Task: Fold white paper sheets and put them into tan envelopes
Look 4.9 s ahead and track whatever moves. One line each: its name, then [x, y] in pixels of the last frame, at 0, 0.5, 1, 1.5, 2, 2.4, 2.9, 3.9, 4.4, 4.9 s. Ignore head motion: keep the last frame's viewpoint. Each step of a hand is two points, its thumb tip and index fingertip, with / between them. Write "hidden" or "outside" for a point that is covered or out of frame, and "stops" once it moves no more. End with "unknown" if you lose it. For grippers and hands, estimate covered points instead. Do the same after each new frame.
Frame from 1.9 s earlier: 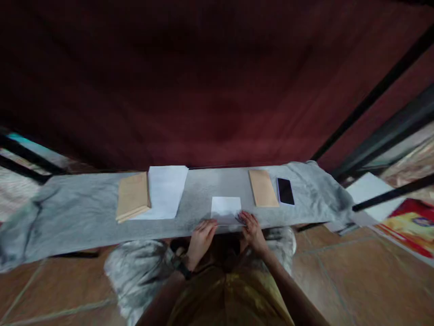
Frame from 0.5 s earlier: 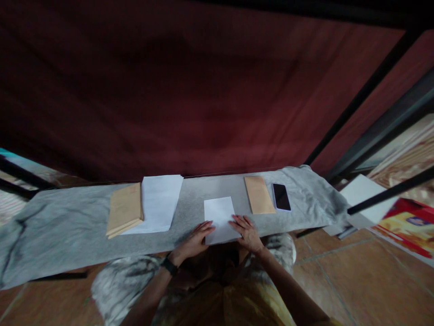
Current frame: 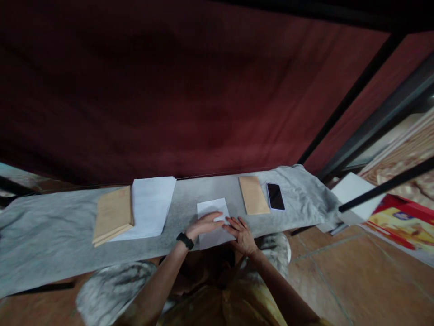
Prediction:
left hand: [224, 223]/[227, 217] [223, 215]/[224, 204] [196, 230]/[198, 222] [203, 231]/[205, 221] [205, 245]/[209, 230] [201, 246]/[208, 231] [203, 244]/[208, 233] [204, 226]/[202, 231] [204, 226]/[202, 231] [220, 236]/[221, 222]
right hand: [234, 242]/[224, 228] [234, 242]/[224, 227] [232, 239]/[223, 224] [234, 240]/[223, 227] [235, 240]/[225, 228] [214, 233]/[210, 222] [236, 240]/[228, 230] [234, 226]/[233, 226] [228, 228]/[227, 217] [225, 232]/[224, 218]

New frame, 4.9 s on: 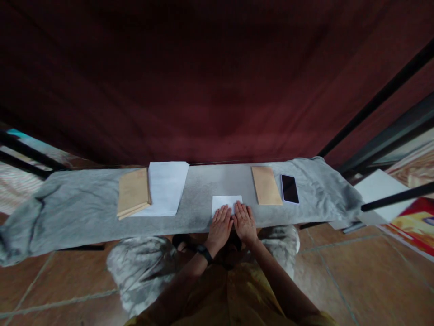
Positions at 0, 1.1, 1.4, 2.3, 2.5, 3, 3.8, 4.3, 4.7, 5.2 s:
left hand: [230, 221]/[231, 208] [236, 212]/[232, 200] [224, 209]/[220, 198] [228, 211]/[222, 198] [228, 212]/[222, 198] [228, 211]/[222, 198] [241, 216]/[240, 203] [232, 208]/[228, 196] [223, 207]/[218, 195] [221, 207]/[217, 195]
right hand: [235, 217]/[235, 205] [242, 223]/[240, 210] [241, 222]/[240, 209] [236, 205]/[239, 194] [239, 204]/[242, 192] [237, 216]/[238, 204] [240, 216]/[239, 203] [237, 215]/[239, 202] [237, 214]/[239, 202] [228, 209]/[230, 199]

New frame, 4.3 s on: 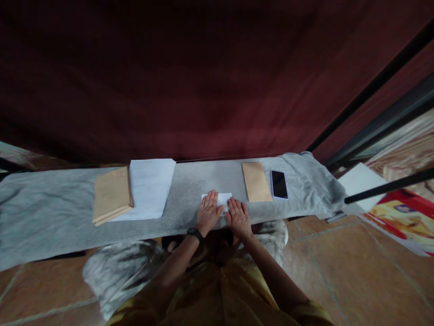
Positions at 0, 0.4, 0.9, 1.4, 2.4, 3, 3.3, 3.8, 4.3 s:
folded white paper sheet: [218, 204] [218, 205] [216, 204] [218, 205] [217, 205] [216, 202] [209, 200] [214, 204] [214, 206]
left hand: [221, 207]/[217, 194] [213, 207]/[207, 194] [210, 206]/[206, 194] [213, 207]/[206, 195] [209, 210]/[202, 198] [217, 209]/[213, 196] [202, 202]/[208, 198] [202, 210]/[198, 199] [207, 213]/[209, 203]
right hand: [227, 214]/[229, 201] [227, 213]/[229, 201] [218, 209]/[219, 197] [230, 205]/[233, 194] [232, 207]/[234, 205] [222, 203]/[220, 204] [226, 207]/[223, 208] [230, 206]/[229, 200] [229, 209]/[227, 202]

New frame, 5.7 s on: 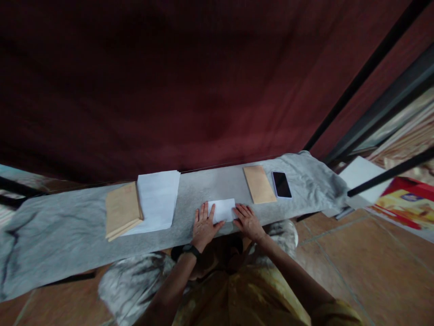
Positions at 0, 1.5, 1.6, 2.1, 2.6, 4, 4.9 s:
left hand: [222, 222]/[213, 206] [217, 218]/[209, 205] [217, 218]/[210, 205] [221, 220]/[212, 206] [220, 220]/[214, 206] [218, 214]/[213, 203] [230, 211]/[229, 201]
right hand: [236, 221]/[233, 210] [230, 218]/[230, 206] [231, 218]/[230, 206] [230, 218]/[230, 206] [229, 216]/[231, 205] [226, 212]/[228, 202] [232, 212]/[231, 202]

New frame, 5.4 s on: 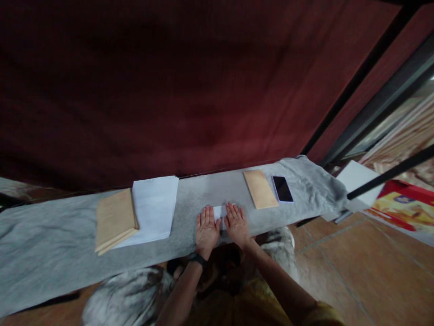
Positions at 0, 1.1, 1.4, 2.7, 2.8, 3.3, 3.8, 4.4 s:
left hand: [217, 221]/[212, 209] [214, 233]/[218, 223] [212, 232]/[219, 223] [210, 224]/[212, 212] [209, 225]/[212, 214] [226, 223]/[224, 211] [220, 223]/[218, 211] [224, 222]/[221, 210]
right hand: [226, 219]/[226, 208] [230, 222]/[232, 209] [232, 221]/[232, 210] [240, 220]/[239, 214] [240, 221]/[238, 214] [241, 221]/[238, 216] [229, 218]/[228, 208] [230, 219]/[231, 207]

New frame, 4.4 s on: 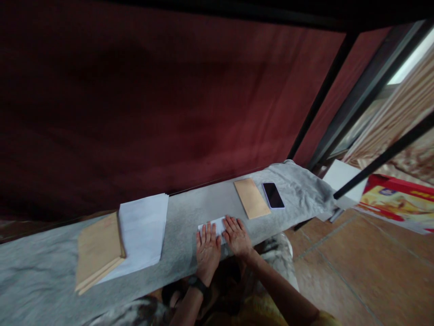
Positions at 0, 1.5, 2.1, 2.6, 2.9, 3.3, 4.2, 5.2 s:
left hand: [217, 238]/[214, 225] [206, 232]/[207, 232] [201, 233]/[204, 234] [205, 240]/[197, 229] [204, 242]/[201, 229] [217, 239]/[214, 227] [212, 236]/[204, 224] [208, 240]/[204, 228]
right hand: [223, 233]/[223, 221] [230, 246]/[228, 230] [224, 231]/[217, 229] [233, 230]/[232, 220] [232, 232]/[228, 226] [231, 233]/[227, 226] [222, 232]/[221, 219] [227, 234]/[224, 221]

